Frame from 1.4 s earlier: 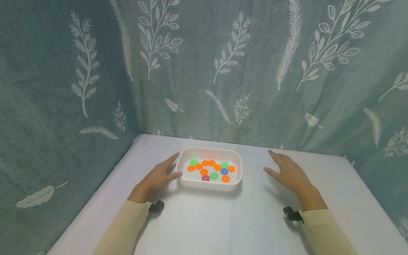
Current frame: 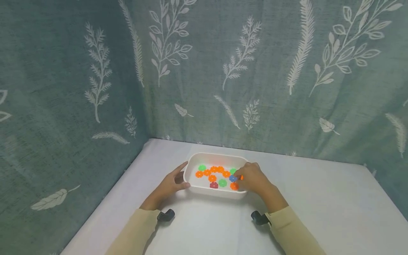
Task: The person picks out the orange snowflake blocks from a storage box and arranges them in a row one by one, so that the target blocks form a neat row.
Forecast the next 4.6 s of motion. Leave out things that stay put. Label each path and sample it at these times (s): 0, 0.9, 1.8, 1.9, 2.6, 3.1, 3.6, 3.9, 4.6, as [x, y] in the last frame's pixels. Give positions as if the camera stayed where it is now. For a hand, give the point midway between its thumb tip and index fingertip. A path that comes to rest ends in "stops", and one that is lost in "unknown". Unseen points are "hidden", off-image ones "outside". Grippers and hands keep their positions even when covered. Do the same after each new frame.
orange snowflake block: [234, 186] [234, 186] [234, 180] [240, 175] [266, 175] stops
right hand: [230, 181] [228, 187] [229, 179] [234, 173] [261, 171] stops

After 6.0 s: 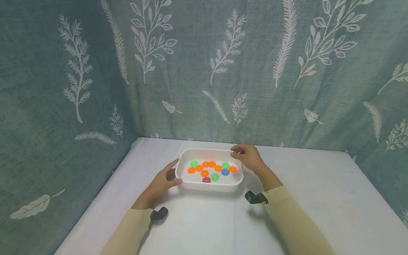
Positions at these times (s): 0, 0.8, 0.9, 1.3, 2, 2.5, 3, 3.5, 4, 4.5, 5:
orange snowflake block: [205, 174] [205, 174] [205, 174] [205, 174] [205, 173] [205, 173] [210, 166] [233, 162] [245, 163] [254, 160] [261, 162]
right hand: [226, 152] [200, 162] [199, 164] [199, 172] [200, 174] [201, 173] [203, 169] [228, 162] [239, 163] [249, 158] [256, 161]

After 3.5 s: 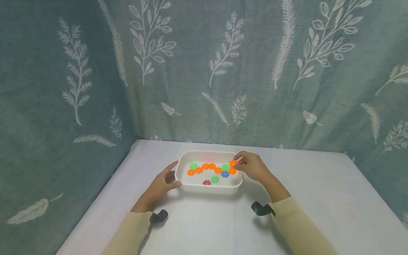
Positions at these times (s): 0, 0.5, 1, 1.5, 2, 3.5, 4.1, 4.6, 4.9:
orange snowflake block: [233, 164] [245, 165] [253, 162] [261, 163] [265, 167] [266, 171] stops
right hand: [228, 164] [239, 164] [249, 160] [256, 162] [260, 167] [262, 171] [262, 171] [262, 169] [259, 164]

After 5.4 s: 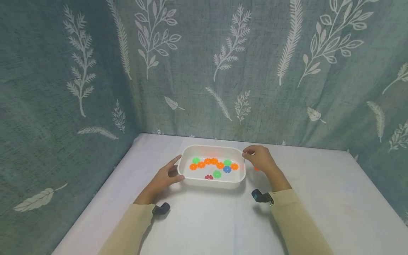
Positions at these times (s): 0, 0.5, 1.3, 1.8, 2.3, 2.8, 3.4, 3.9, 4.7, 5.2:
orange snowflake block: [193, 166] [193, 166] [193, 166] [193, 167] [197, 172] [197, 171] [198, 170] [198, 167] [217, 157] [234, 158]
right hand: [238, 154] [210, 155] [190, 166] [190, 169] [193, 173] [192, 172] [192, 172] [192, 168] [212, 158] [228, 158]

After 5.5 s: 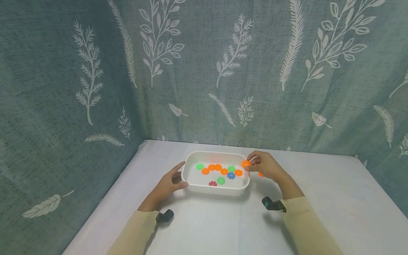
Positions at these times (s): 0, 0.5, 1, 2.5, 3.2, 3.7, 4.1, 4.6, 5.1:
orange snowflake block: [246, 164] [261, 168] [272, 169] [284, 174] [285, 174] [285, 175] [284, 175] hidden hidden
right hand: [241, 164] [255, 167] [266, 169] [279, 174] [279, 175] [279, 175] [280, 170] [261, 162] [240, 156]

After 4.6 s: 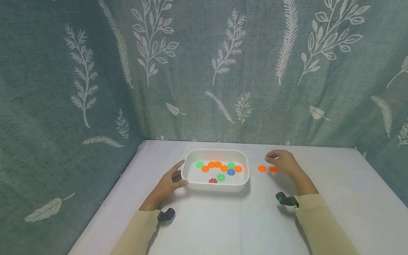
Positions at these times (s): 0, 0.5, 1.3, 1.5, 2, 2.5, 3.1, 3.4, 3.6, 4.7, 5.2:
orange snowflake block: [205, 169] [205, 169] [205, 169] [205, 169] [205, 169] [207, 174] [209, 173] [210, 171] [212, 168] [230, 160] [243, 160]
right hand: [260, 158] [239, 153] [208, 161] [203, 162] [202, 170] [204, 174] [205, 173] [206, 172] [206, 171] [224, 160] [237, 159]

